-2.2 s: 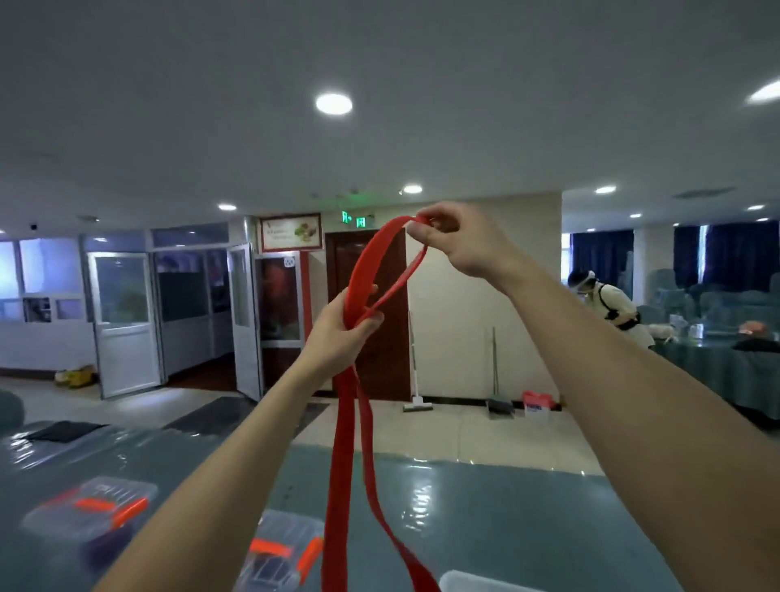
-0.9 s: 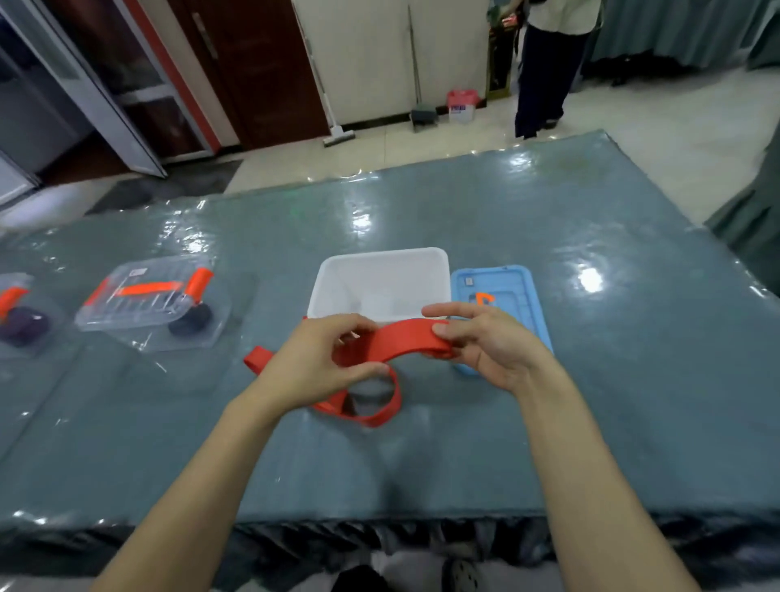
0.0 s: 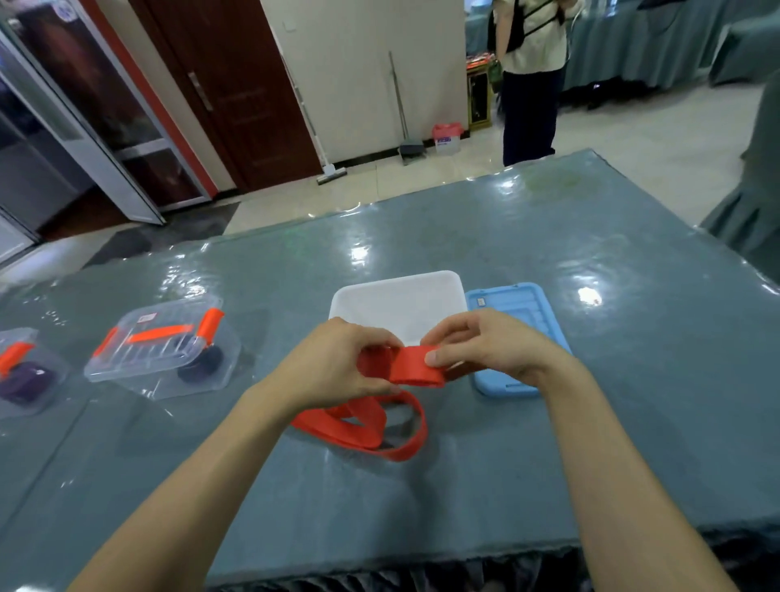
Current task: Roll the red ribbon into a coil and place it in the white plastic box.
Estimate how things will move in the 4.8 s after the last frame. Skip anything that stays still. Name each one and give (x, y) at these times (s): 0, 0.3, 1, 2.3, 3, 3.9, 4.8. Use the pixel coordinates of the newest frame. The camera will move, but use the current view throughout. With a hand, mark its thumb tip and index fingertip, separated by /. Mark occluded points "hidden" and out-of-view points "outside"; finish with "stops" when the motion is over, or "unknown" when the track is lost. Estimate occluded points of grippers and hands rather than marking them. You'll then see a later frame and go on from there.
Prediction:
red ribbon: (396, 369) (417, 369) (423, 368) (433, 346) (434, 344) (427, 361) (420, 376)
left hand: (399, 385)/(403, 346) (420, 382)/(426, 345) (441, 380)/(429, 355) (445, 365)/(439, 324) (441, 369)/(435, 314) (438, 388)/(434, 343) (419, 401)/(419, 360)
right hand: (428, 362)/(426, 351) (455, 369)/(458, 368) (434, 399)/(451, 367) (441, 375)/(448, 336) (441, 369)/(445, 336) (438, 382)/(440, 355) (427, 398)/(427, 362)

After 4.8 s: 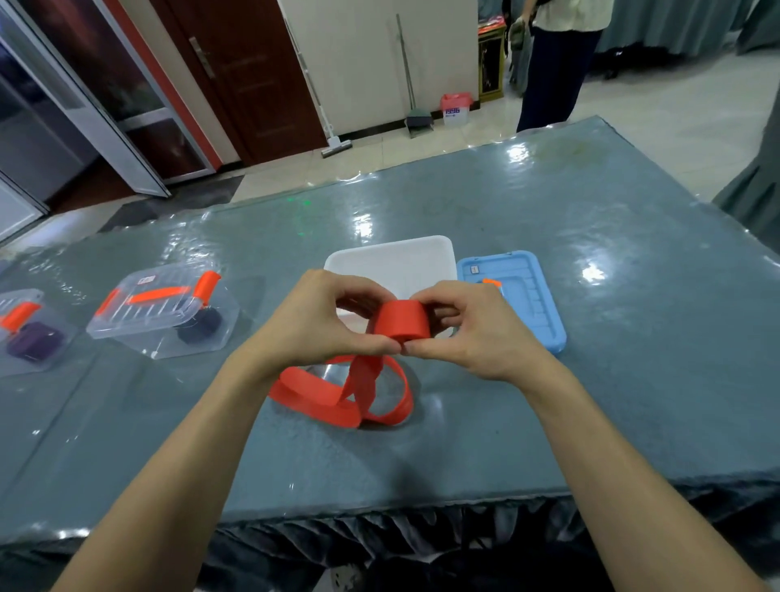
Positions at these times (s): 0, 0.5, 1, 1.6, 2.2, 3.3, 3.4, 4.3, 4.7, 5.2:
red ribbon: (396, 326) (393, 311) (385, 309) (394, 308) (404, 291) (413, 306) (419, 286) (409, 275) (308, 152) (304, 279)
left hand: (394, 349)/(396, 310) (398, 334)/(392, 301) (384, 325)/(377, 302) (393, 325)/(390, 300) (402, 310)/(397, 278) (407, 333)/(408, 283) (403, 325)/(403, 284) (405, 296)/(394, 271) (304, 173)/(295, 127) (317, 301)/(307, 281)
right hand: (403, 347)/(404, 313) (401, 339)/(403, 303) (402, 342)/(405, 300) (405, 336)/(409, 300) (403, 318)/(409, 283) (420, 316)/(428, 287) (436, 287)/(437, 267) (420, 296)/(421, 248) (316, 164)/(315, 123) (313, 284)/(320, 261)

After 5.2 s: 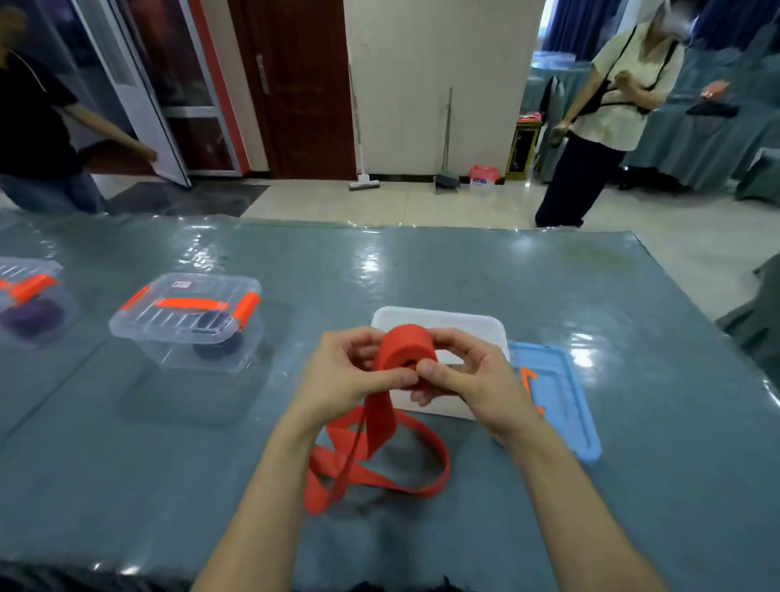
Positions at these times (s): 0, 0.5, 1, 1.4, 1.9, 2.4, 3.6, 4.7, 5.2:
red ribbon: (402, 355) (368, 412) (390, 387) (407, 382) (406, 422) (397, 419) (403, 431) (399, 423) (397, 417)
left hand: (416, 384)/(399, 354) (380, 440)/(368, 413) (372, 422)/(374, 378) (407, 401)/(400, 375) (409, 451)/(409, 415) (386, 443)/(389, 403) (406, 455)/(406, 418) (379, 451)/(398, 404) (386, 440)/(388, 407)
right hand: (418, 368)/(418, 339) (376, 424)/(385, 391) (396, 394)/(403, 372) (406, 406)/(418, 364) (412, 451)/(416, 420) (397, 453)/(409, 393) (404, 458)/(415, 424) (413, 449)/(415, 408) (407, 446)/(422, 388)

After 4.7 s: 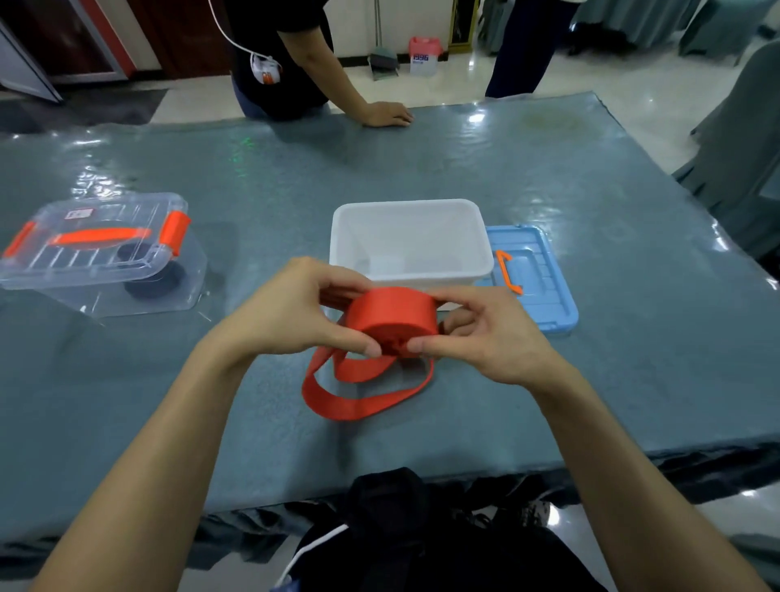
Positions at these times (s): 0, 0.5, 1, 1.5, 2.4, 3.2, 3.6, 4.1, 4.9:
red ribbon: (390, 321) (386, 315) (381, 329) (382, 310) (391, 304) (386, 313) (397, 280) (366, 297) (365, 284)
left hand: (374, 354)/(385, 301) (379, 341)/(373, 307) (377, 353)/(369, 308) (365, 335)/(367, 295) (380, 325)/(378, 293) (380, 336)/(379, 291) (374, 304)/(372, 261) (361, 314)/(359, 282) (350, 311)/(347, 273)
right hand: (411, 345)/(407, 301) (403, 343)/(408, 280) (383, 348)/(394, 321) (392, 329)/(400, 287) (387, 330)/(391, 286) (380, 344)/(399, 309) (399, 303)/(405, 266) (372, 324)/(382, 291) (373, 319)/(383, 268)

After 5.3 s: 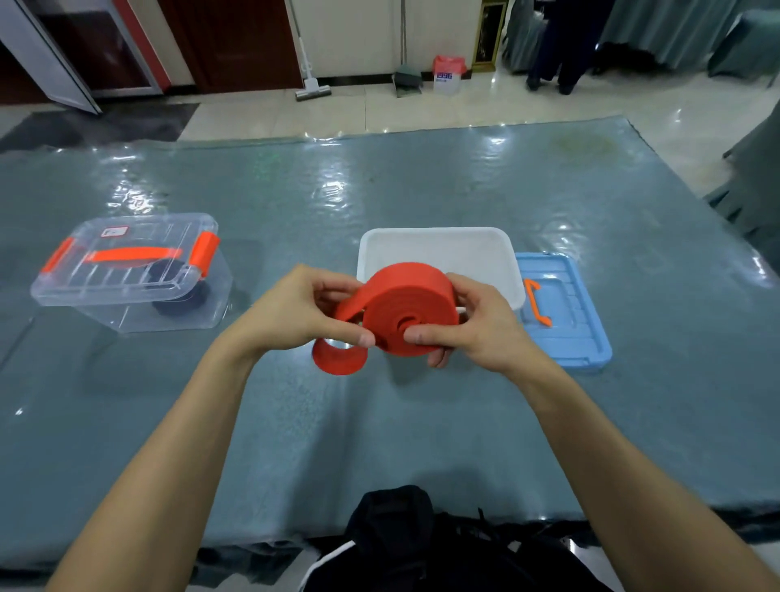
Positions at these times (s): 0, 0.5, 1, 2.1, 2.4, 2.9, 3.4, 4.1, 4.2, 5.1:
red ribbon: (408, 310) (397, 332) (416, 293) (436, 264) (435, 284) (430, 296) (445, 290) (445, 290) (445, 290) hidden
blue lid with orange handle: (557, 310) (557, 310) (557, 310) (557, 310) (557, 310) (557, 310) (557, 310) (570, 279) (577, 249) (436, 260)
left hand: (369, 344)/(378, 303) (391, 354)/(382, 324) (352, 267)/(376, 262) (425, 257)/(412, 253) (417, 288)/(428, 276) (415, 297)/(411, 288) (450, 281)/(433, 306) (442, 280)/(429, 311) (443, 278)/(431, 308) (355, 286)/(353, 289)
right hand: (407, 334)/(418, 294) (403, 357)/(410, 308) (421, 306)/(427, 287) (438, 297)/(454, 249) (427, 311)/(454, 277) (433, 331)/(455, 286) (490, 267)/(475, 264) (585, 278)/(585, 288) (600, 253)/(598, 260) (449, 262)/(452, 267)

